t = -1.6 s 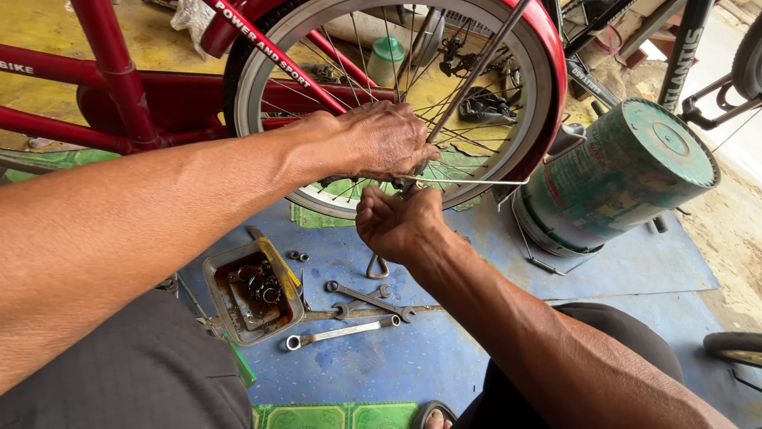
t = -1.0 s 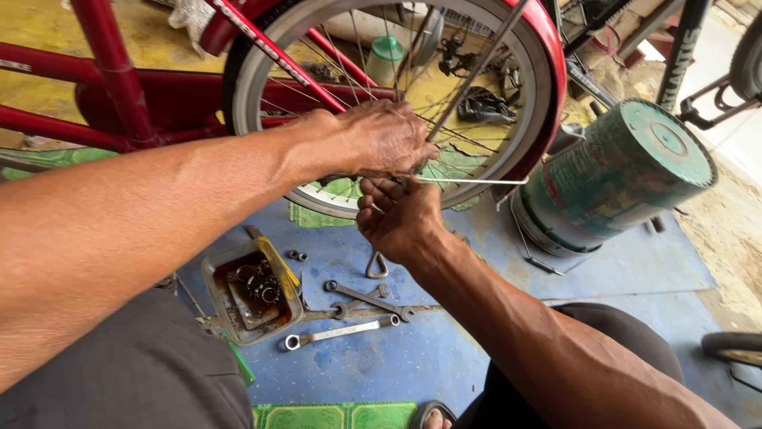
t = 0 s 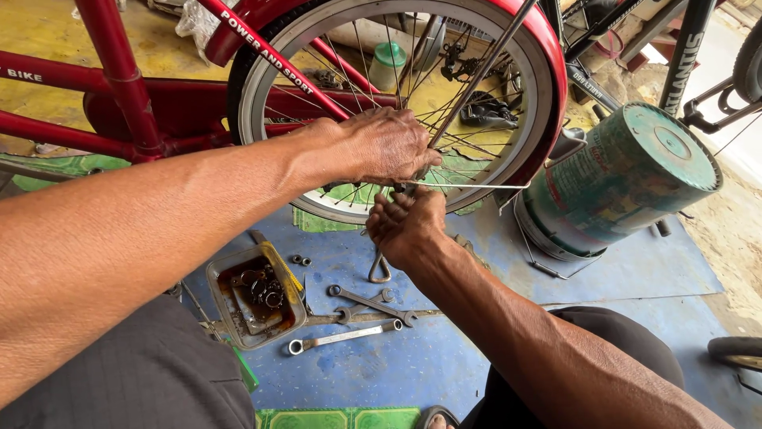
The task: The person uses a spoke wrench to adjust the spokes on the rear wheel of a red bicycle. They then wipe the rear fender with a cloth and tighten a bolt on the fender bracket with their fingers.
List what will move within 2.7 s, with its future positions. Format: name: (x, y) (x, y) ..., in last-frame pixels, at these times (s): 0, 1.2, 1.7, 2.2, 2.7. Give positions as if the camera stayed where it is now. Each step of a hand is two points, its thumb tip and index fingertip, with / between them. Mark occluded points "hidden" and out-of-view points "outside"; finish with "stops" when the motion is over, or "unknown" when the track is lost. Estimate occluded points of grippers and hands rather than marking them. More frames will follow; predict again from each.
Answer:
red fender with wire stay: (550, 48) (550, 54) (549, 46) (536, 25) outside
left hand: (431, 165)/(407, 161) (437, 164)/(413, 160) (439, 167)/(427, 166) (438, 162)/(401, 162) (429, 166)/(399, 158)
right hand: (419, 193)/(394, 196) (419, 192)/(382, 191) (471, 199)/(454, 204) (501, 181)/(479, 175) (502, 147)/(497, 146)

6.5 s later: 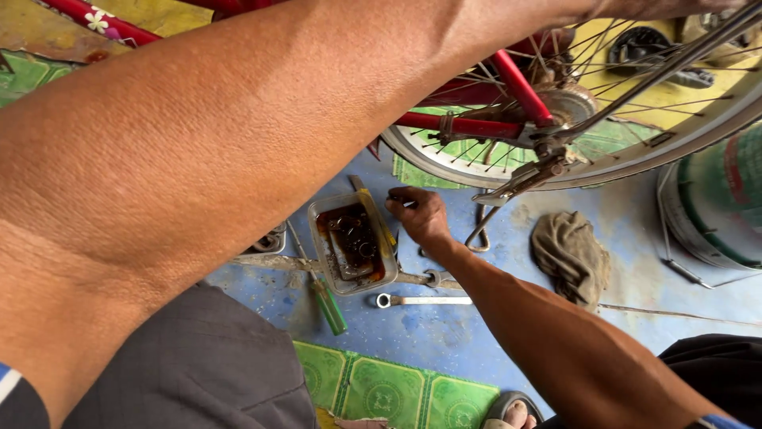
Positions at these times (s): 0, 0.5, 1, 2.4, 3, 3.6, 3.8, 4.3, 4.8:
red bicycle: hidden hidden (468, 87) outside outside outside outside outside outside
red fender with wire stay: hidden hidden hidden outside outside outside outside (663, 40) outside
metal luggage rack: hidden hidden (693, 44) outside outside outside outside outside outside
right hand: (384, 198)/(386, 186) (396, 199)/(396, 185) (395, 176)/(392, 186) unknown

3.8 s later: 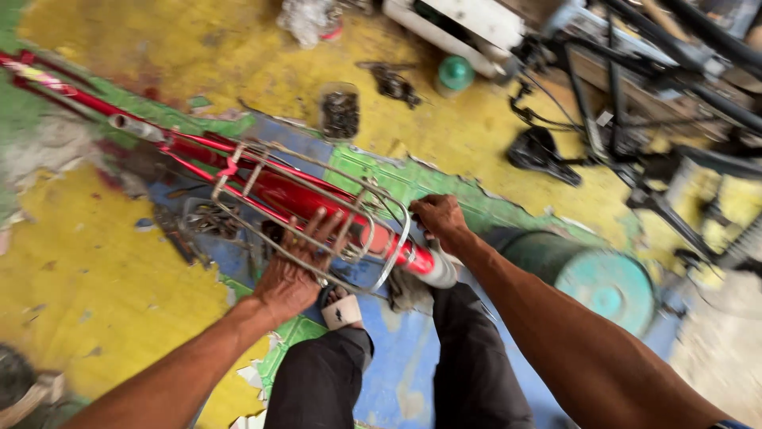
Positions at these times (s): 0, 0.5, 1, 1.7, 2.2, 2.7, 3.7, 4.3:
red bicycle: (238, 179) (271, 159) (267, 142) (241, 181) (249, 189) (255, 177) (283, 155) (274, 151)
red fender with wire stay: (345, 226) (352, 244) (316, 225) (326, 205) (346, 213) (353, 221) (364, 257) (367, 259)
metal luggage rack: (312, 217) (298, 228) (298, 228) (326, 207) (344, 194) (337, 201) (300, 251) (300, 267)
left hand: (319, 263)/(347, 228) (329, 275)/(331, 217) (344, 271)/(324, 219) (344, 273)/(347, 243) (343, 276)/(341, 274) (235, 249)/(233, 256) (367, 175)/(360, 184) (364, 183)/(361, 194)
right hand: (413, 203)/(412, 211) (397, 208)/(396, 217) (371, 202)/(365, 208) (356, 198)/(356, 202) (373, 196)/(374, 202) (365, 195)/(369, 204) (381, 196)/(380, 196) (383, 201)/(378, 197)

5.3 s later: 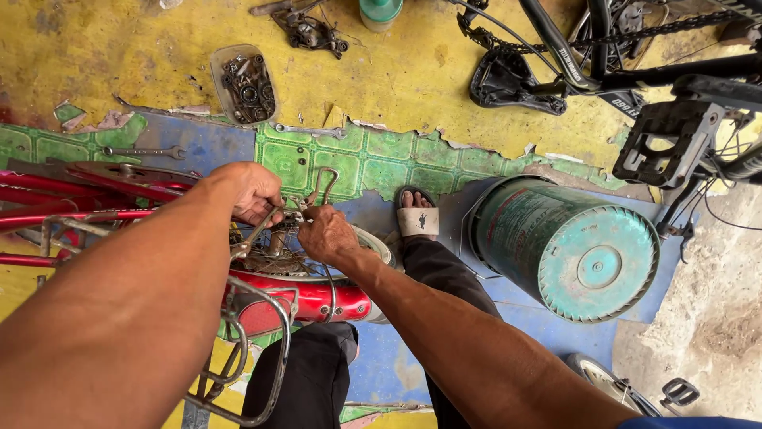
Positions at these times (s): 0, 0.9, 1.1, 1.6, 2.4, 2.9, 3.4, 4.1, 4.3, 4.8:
red bicycle: (131, 203) (180, 194) (180, 192) (166, 193) (155, 190) stops
metal luggage rack: (226, 334) (230, 339) (229, 340) (223, 349) (232, 336) (234, 336) (229, 335) stops

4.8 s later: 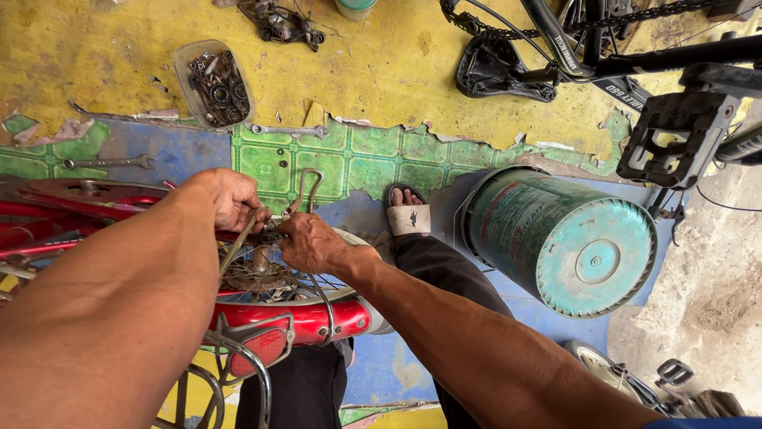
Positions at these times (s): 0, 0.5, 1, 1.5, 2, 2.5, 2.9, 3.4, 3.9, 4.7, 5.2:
red bicycle: (113, 209) (112, 206) (121, 221) (122, 221) (129, 219) (118, 219) (118, 228) (121, 228) stops
red fender with wire stay: (298, 323) (298, 324) (296, 323) (296, 324) (295, 327) (291, 330) (276, 333) (252, 352) (258, 357) stops
metal luggage rack: (212, 367) (208, 371) (227, 383) (225, 390) (223, 382) (230, 375) (250, 372) (257, 371) stops
left hand: (261, 202)/(267, 211) (261, 201)/(265, 209) (253, 198)/(259, 205) (251, 195)/(252, 202) (257, 200)/(258, 203) stops
right hand: (286, 243)/(286, 245) (289, 244)/(299, 247) (290, 244)/(290, 244) (290, 243)/(289, 243) (287, 246)/(291, 245) (289, 198)/(293, 201) (266, 189)/(265, 193) (269, 202)/(259, 202) (261, 204)/(254, 200) (257, 194)/(263, 197) (277, 197)/(268, 204)

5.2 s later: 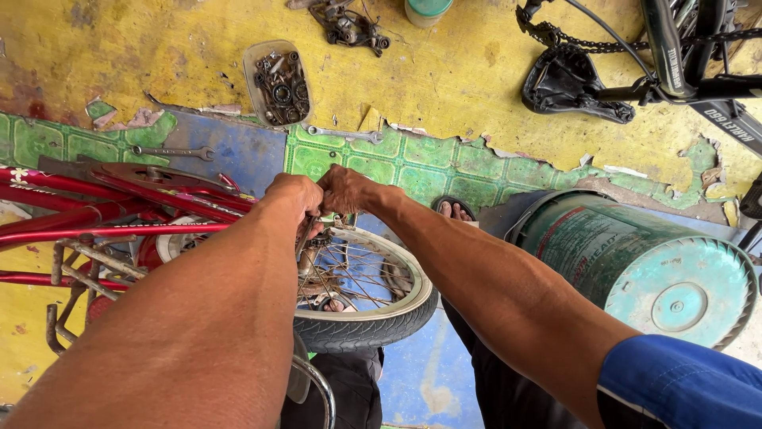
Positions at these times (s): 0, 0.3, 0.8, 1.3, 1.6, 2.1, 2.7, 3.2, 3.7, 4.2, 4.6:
red bicycle: (185, 217) (185, 217) (180, 218) (161, 209) (158, 210) (149, 208) stops
metal luggage rack: (300, 379) (308, 374) (309, 378) (282, 371) stops
left hand: (316, 206)/(315, 209) (316, 205)/(314, 208) (316, 204)/(313, 207) (310, 214)/(312, 215) (312, 217)/(309, 221) (311, 195)/(314, 225) stops
right hand: (331, 201)/(321, 207) (311, 204)/(330, 202) (314, 166)/(315, 203) (306, 203)/(299, 205) (302, 203)/(319, 209) (303, 204)/(305, 204) (304, 200)/(318, 211) (299, 201)/(314, 209) (306, 191)/(312, 204) (300, 200)/(306, 206) (299, 200)/(312, 206)

